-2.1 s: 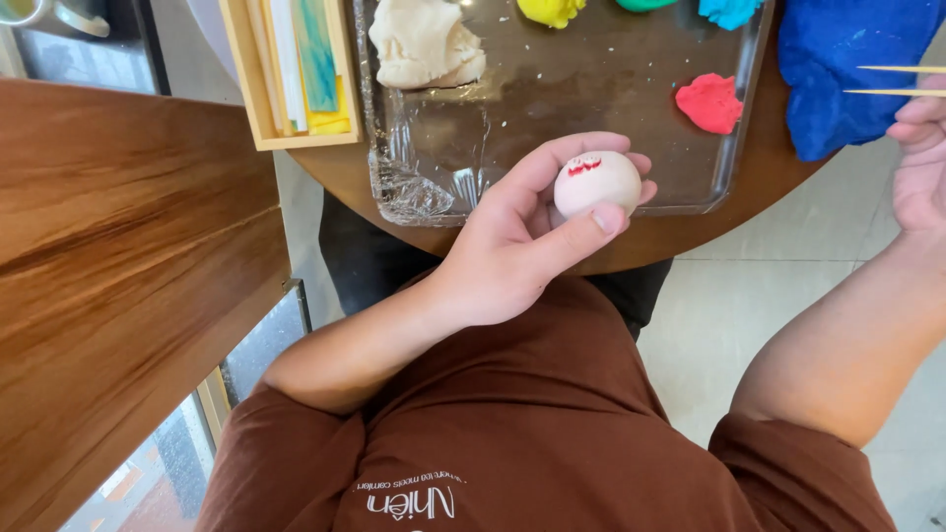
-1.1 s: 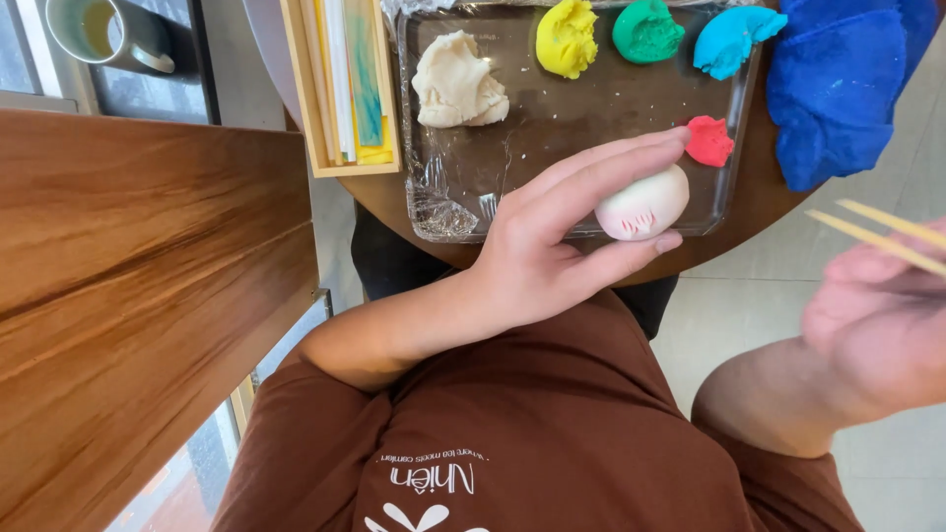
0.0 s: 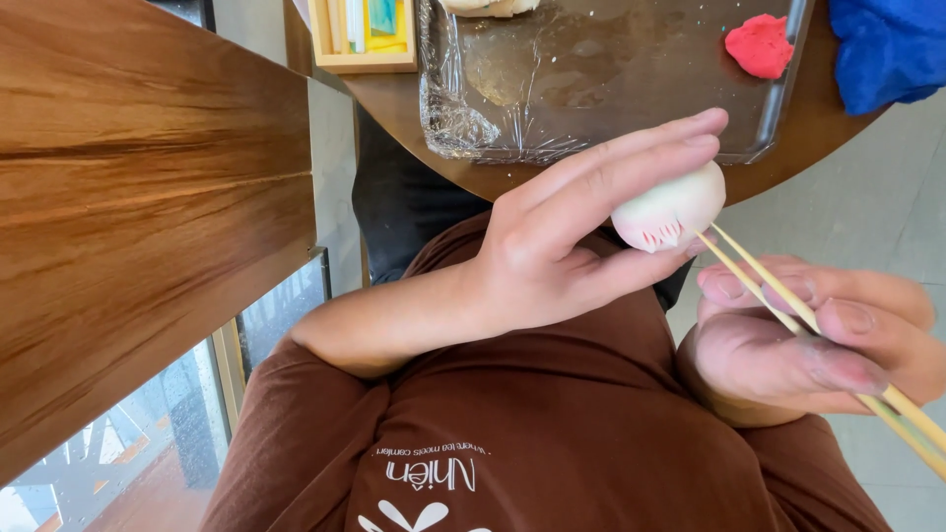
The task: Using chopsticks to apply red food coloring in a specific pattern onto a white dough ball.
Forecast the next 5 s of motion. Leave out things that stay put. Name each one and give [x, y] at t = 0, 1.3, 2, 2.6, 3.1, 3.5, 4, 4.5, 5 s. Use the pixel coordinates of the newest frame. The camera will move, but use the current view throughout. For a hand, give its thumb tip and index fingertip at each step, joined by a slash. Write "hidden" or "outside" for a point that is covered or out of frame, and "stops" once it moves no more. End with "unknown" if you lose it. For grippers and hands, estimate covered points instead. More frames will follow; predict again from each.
right hand: [874, 391]/[848, 305] [851, 384]/[833, 307] [836, 370]/[826, 308] [858, 385]/[838, 312] [854, 380]/[834, 309] [846, 374]/[828, 305] [869, 394]/[844, 312] [861, 388]/[842, 309] [870, 397]/[844, 315]

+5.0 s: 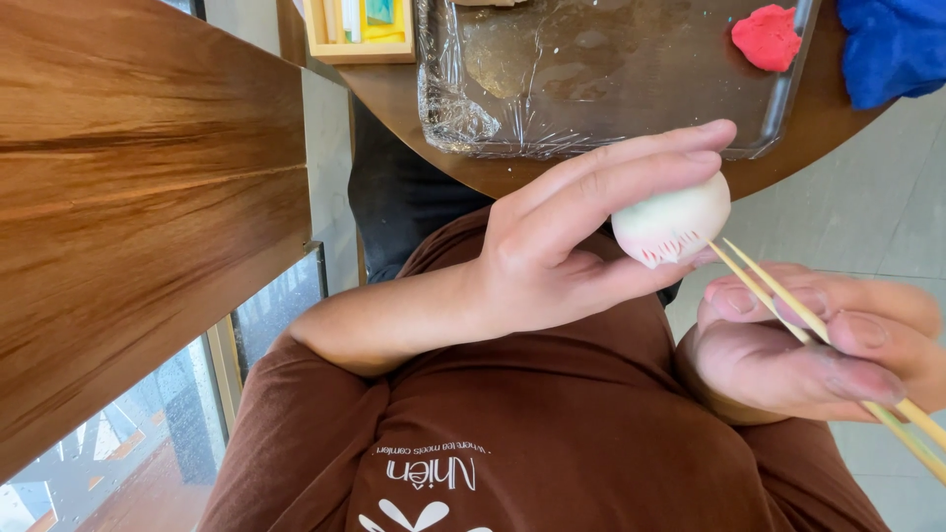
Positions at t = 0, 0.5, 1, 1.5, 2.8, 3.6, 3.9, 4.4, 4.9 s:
white dough ball with red pattern: [671, 216] [669, 218] [667, 218] [661, 198] [666, 164] stops
pair of pointed wooden chopsticks: [834, 352] [828, 346] [823, 341] [846, 315] [828, 248] [819, 261] stops
left hand: [704, 246]/[704, 165] [704, 247]/[701, 170] [703, 251]/[701, 170] [710, 235]/[693, 157] [693, 191]/[684, 116] [690, 192]/[678, 123] stops
right hand: [883, 402]/[855, 316] [876, 397]/[852, 319] [873, 392]/[844, 310] [929, 390]/[876, 295] [904, 255]/[865, 269] [893, 282]/[862, 281] [890, 275]/[836, 276] [889, 277]/[842, 277] [880, 279]/[840, 285]

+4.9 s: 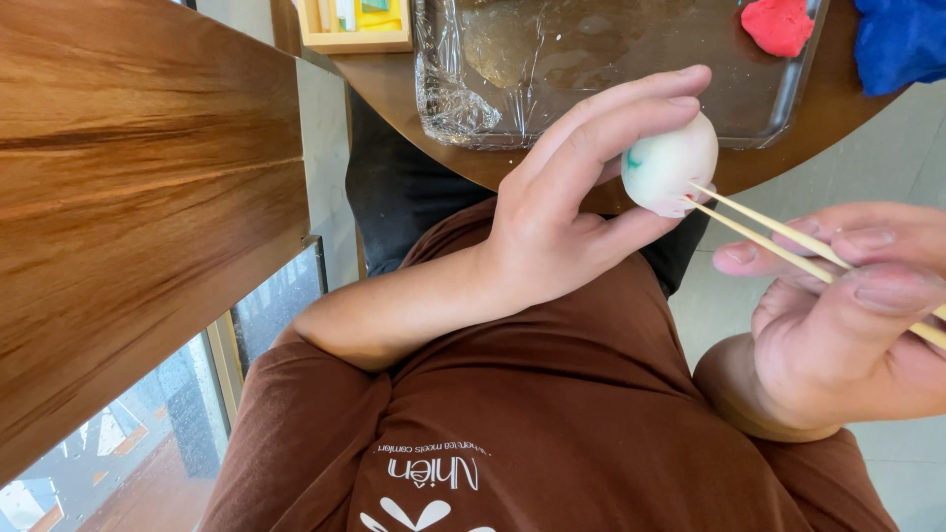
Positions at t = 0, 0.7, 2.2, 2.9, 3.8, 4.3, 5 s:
white dough ball with red pattern: [670, 163] [669, 163] [671, 171] [673, 176] [675, 178] [679, 180] [681, 185]
left hand: [694, 190]/[682, 119] [691, 186]/[683, 118] [693, 196]/[683, 127] [692, 205]/[684, 133] [690, 211]/[687, 135] [693, 215]/[692, 136] [696, 224]/[694, 143]
right hand: [896, 278]/[852, 282] [895, 267]/[846, 273] [889, 258]/[855, 270] [897, 267]/[850, 262] [900, 264]/[852, 262] [891, 271]/[863, 273] [905, 272]/[845, 262]

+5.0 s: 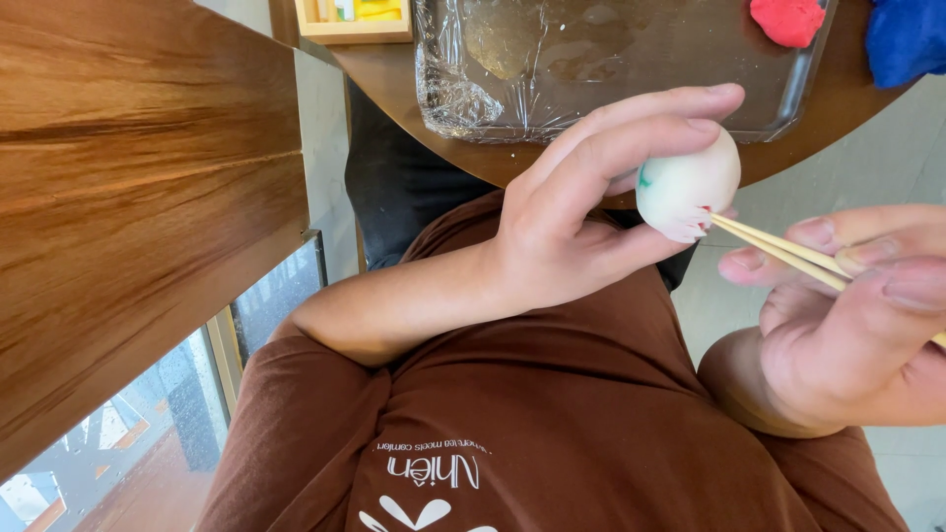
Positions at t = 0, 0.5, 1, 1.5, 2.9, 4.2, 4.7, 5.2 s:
white dough ball with red pattern: [689, 182] [690, 182] [687, 179] [685, 176] [695, 183] [691, 213] [680, 195] [654, 134]
pair of pointed wooden chopsticks: [832, 272] [833, 273] [834, 275] [833, 272] [878, 214] [856, 240] [939, 157] outside
left hand: [704, 221]/[703, 138] [709, 215]/[703, 139] [713, 214]/[699, 135] [714, 213]/[699, 131] [711, 236]/[741, 149] [708, 272]/[741, 174] [701, 254]/[727, 151] [671, 166]/[679, 92]
right hand: [920, 272]/[856, 260] [926, 270]/[860, 258] [934, 281]/[862, 262] [936, 290]/[867, 265] outside/[918, 199] outside/[891, 235] outside/[914, 186] outside

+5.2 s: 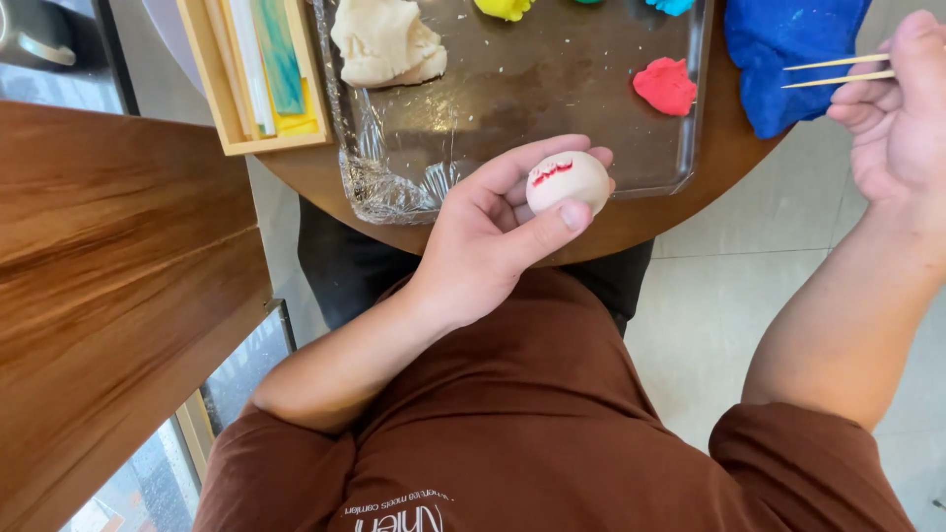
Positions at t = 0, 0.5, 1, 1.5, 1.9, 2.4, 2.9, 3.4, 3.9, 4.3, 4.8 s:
white dough ball with red pattern: [568, 185] [576, 149] [578, 152] [584, 150] [598, 157] [608, 187] [606, 194] stops
pair of pointed wooden chopsticks: [872, 68] [904, 41] [898, 64] [911, 91] [787, 235] [764, 291] [750, 300] [744, 305] [738, 304] [734, 303] [745, 304]
left hand: [582, 212]/[586, 147] [586, 177]/[591, 114] [587, 172]/[594, 113] [614, 196]/[596, 106] [621, 214]/[605, 104] [643, 227]/[616, 133] [644, 236]/[611, 138] stops
right hand: [921, 26]/[878, 49] outside/[912, 19] outside/[909, 47] outside/[913, 161] [875, 256]/[805, 210] [833, 347]/[783, 262] [800, 352]/[766, 267] [793, 357]/[761, 270] [787, 350]/[754, 267] [778, 346]/[752, 272] [793, 357]/[764, 275]

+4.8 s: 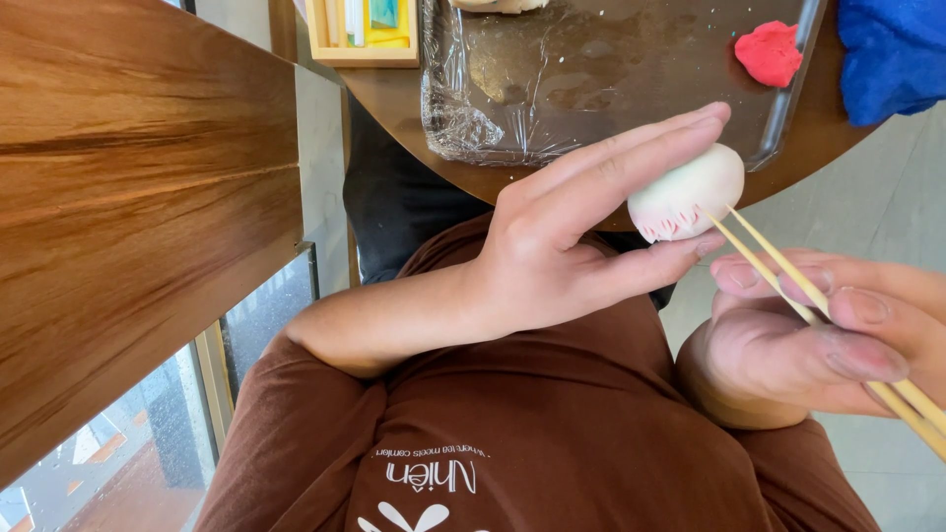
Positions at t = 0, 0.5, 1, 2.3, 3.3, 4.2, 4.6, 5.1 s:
white dough ball with red pattern: [687, 194] [686, 193] [685, 196] [685, 201] [688, 205] [686, 204] [664, 158] [668, 142]
pair of pointed wooden chopsticks: [831, 318] [830, 315] [826, 312] [829, 310] [835, 313] [833, 309] [863, 239] [835, 218]
left hand: [717, 241]/[707, 133] [716, 239]/[705, 131] [712, 239]/[703, 135] [710, 240]/[702, 141] [714, 243]/[709, 145] [713, 245]/[703, 146] [697, 216]/[676, 112] [692, 182]/[685, 96]
right hand: [883, 377]/[853, 290] [886, 370]/[847, 286] [887, 362]/[844, 282] [897, 365]/[843, 280] [918, 384]/[865, 290] [910, 373]/[857, 283] outside/[895, 237] [910, 215]/[855, 207]

